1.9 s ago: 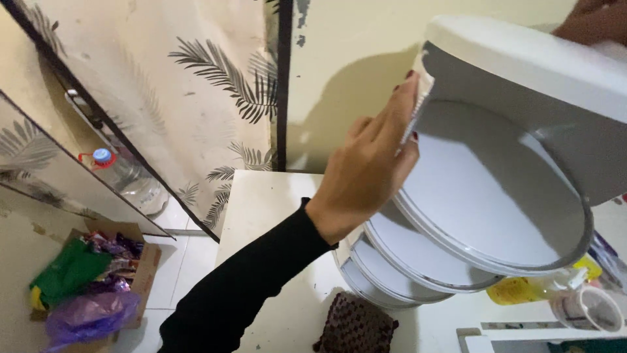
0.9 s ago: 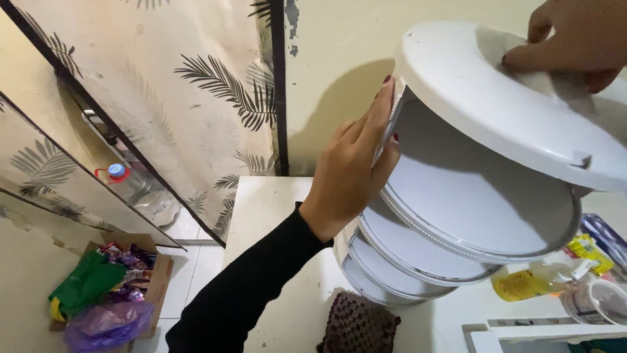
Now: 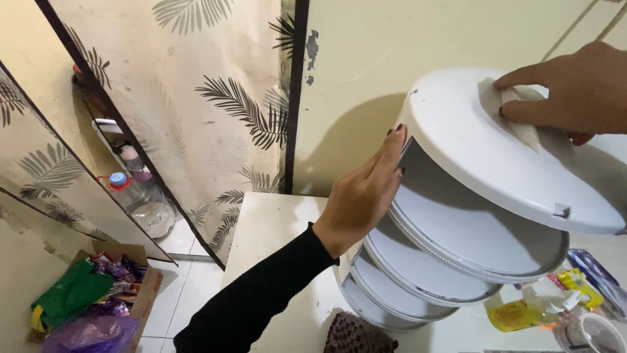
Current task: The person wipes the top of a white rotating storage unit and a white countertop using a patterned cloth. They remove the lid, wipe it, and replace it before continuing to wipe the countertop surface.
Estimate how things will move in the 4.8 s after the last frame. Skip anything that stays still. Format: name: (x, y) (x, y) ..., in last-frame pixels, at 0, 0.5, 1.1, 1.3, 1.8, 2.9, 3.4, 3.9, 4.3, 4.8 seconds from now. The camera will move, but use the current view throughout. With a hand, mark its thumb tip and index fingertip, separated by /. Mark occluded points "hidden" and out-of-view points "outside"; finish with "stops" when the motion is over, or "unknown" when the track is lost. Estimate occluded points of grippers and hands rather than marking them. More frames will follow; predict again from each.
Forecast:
round white lid with handle: (514, 142) (533, 144) (614, 191) outside (587, 183) (530, 154) (505, 145) (520, 152) stops
white tiered round storage unit: (441, 240) (450, 253) (562, 339) (606, 346) (529, 304) (429, 266) (429, 266) (429, 266) (420, 253) (412, 256)
left hand: (395, 172)/(396, 130) (405, 157)/(421, 94) (495, 250)/(514, 160) (622, 293)/outside (616, 266)/outside (463, 56)/(436, 53) (453, 78)/(444, 69) (406, 150)/(381, 100) (391, 172)/(392, 132) (390, 273)/(368, 182)
right hand: (504, 113)/(513, 83) (559, 81)/(556, 50) outside outside (606, 254)/outside outside outside/(611, 121) (590, 224)/(623, 204) (592, 215)/(613, 202) (494, 302)/(544, 254)

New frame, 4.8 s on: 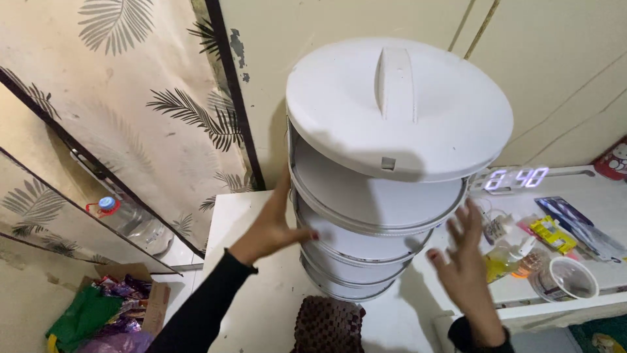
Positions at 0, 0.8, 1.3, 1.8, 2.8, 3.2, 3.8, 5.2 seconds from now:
round white lid with handle: (397, 106) (407, 90) (413, 107) (413, 107) hidden hidden hidden hidden
white tiered round storage unit: (364, 226) (374, 175) (372, 166) (389, 164) stops
brown patterned cloth: (328, 327) (328, 327) (328, 327) (314, 323) (215, 273) (214, 283) (227, 227) (290, 200)
left hand: (321, 239)/(293, 160) (351, 233)/(309, 170) (341, 228)/(306, 170) (233, 305)/(225, 283) outside outside outside outside/(190, 351)
right hand: (430, 253)/(468, 200) (393, 241)/(423, 192) (403, 235)/(437, 194) (297, 341)/(292, 301) (185, 287)/(181, 282) (184, 301)/(181, 289) (198, 250)/(203, 234) (270, 202)/(279, 181)

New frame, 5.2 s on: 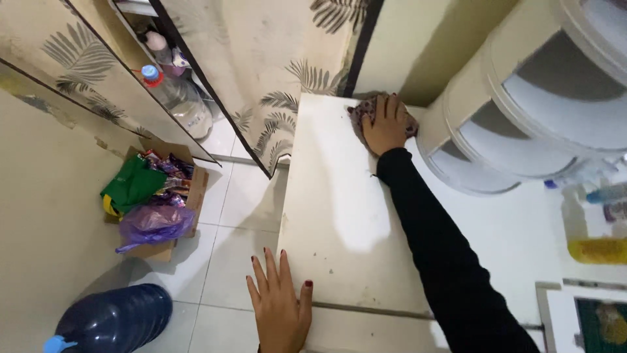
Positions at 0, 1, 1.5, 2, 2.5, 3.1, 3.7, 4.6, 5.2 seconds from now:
brown patterned cloth: (382, 122) (300, 162) (340, 174) (486, 228) (361, 144) (307, 163) (285, 236) (371, 137) (372, 262)
left hand: (307, 282)/(281, 256) (305, 281)/(286, 258) (299, 286)/(307, 272) (307, 289)/(311, 275) (299, 290)/(300, 281) (292, 290)/(293, 281) (274, 294)/(275, 283) (283, 291)/(290, 294) (337, 252)/(331, 237)
right hand: (365, 118)/(380, 95) (287, 176)/(280, 145) (323, 186)/(324, 159) (454, 225)/(477, 205) (351, 152)/(339, 130) (301, 176)/(285, 153) (290, 248)/(267, 233) (351, 155)/(352, 125) (407, 239)/(406, 206)

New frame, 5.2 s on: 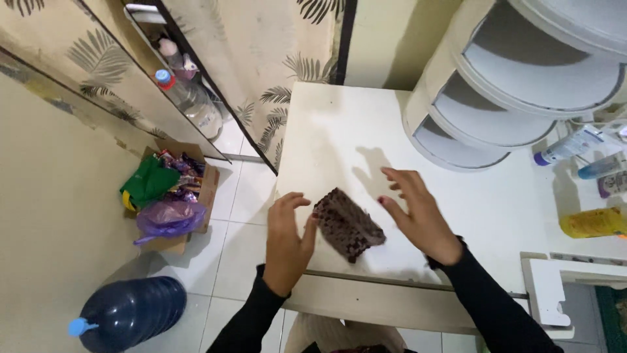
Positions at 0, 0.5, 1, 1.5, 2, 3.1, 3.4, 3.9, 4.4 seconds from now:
brown patterned cloth: (348, 225) (395, 244) (375, 223) (453, 255) (457, 251) (488, 251) (451, 259) (425, 264) (370, 243)
left hand: (317, 216)/(311, 204) (406, 258)/(413, 226) (360, 203)/(362, 179) (450, 268)/(466, 247) (463, 258)/(482, 238) (479, 256)/(504, 247) (449, 280)/(479, 262) (414, 275)/(448, 268) (368, 257)/(391, 243)
right hand: (379, 203)/(378, 174) (450, 246)/(448, 229) (482, 251)/(481, 236) (542, 264)/(545, 249) (593, 292)/(597, 283) (595, 295)/(597, 283) (589, 296)/(591, 283) (563, 277)/(565, 264) (584, 274)/(583, 262)

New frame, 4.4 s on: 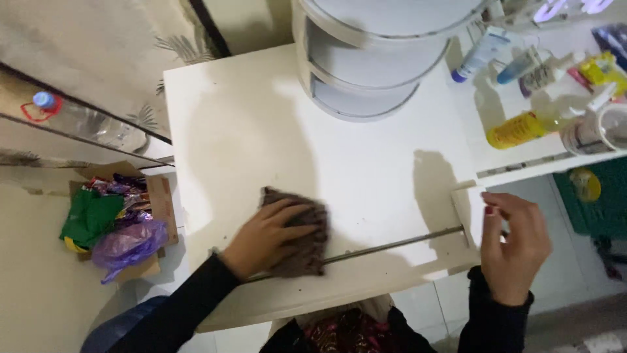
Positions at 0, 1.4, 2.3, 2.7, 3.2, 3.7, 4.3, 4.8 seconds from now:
brown patterned cloth: (293, 232) (389, 223) (241, 184) (439, 218) (210, 262) (304, 260) (377, 247) (333, 263)
left hand: (297, 246)/(316, 225) (390, 239)/(401, 226) (202, 277)/(206, 265) (202, 282)/(200, 269) (180, 285)/(160, 279) (161, 298)/(164, 277) (175, 295)/(178, 275) (187, 297)/(180, 277)
right hand: (491, 210)/(488, 198) (400, 226)/(389, 214) (247, 207)/(220, 192) (441, 253)/(429, 241) (217, 291)/(192, 278) (315, 296)/(284, 285) (403, 268)/(373, 268) (316, 278)/(306, 277)

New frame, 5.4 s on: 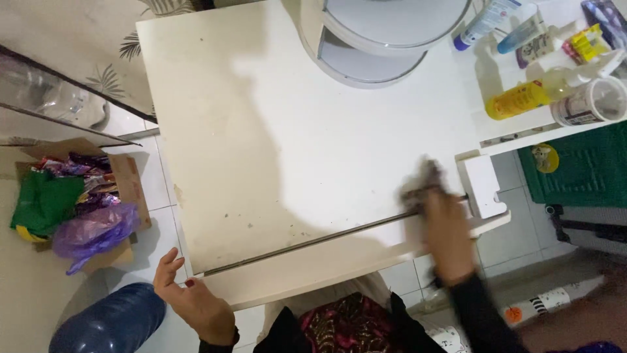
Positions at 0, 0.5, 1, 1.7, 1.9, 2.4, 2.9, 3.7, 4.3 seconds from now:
brown patterned cloth: (426, 194) (450, 195) (397, 222) (487, 188) (355, 200) (462, 183) (475, 187) (431, 217) (427, 143)
left hand: (197, 287)/(182, 261) (192, 288)/(181, 268) (196, 294)/(171, 260) (194, 281)/(177, 255) (201, 255)/(181, 228) (212, 245)/(205, 225) (209, 249)/(206, 230) (209, 248)/(209, 231) (160, 271)/(169, 256)
right hand: (416, 197)/(409, 206) (450, 222)/(454, 193) (402, 248)/(405, 222) (458, 189)/(461, 178) (354, 215)/(350, 198) (433, 192)/(446, 185) (471, 195)/(475, 192) (418, 226)/(421, 226) (426, 146)/(436, 138)

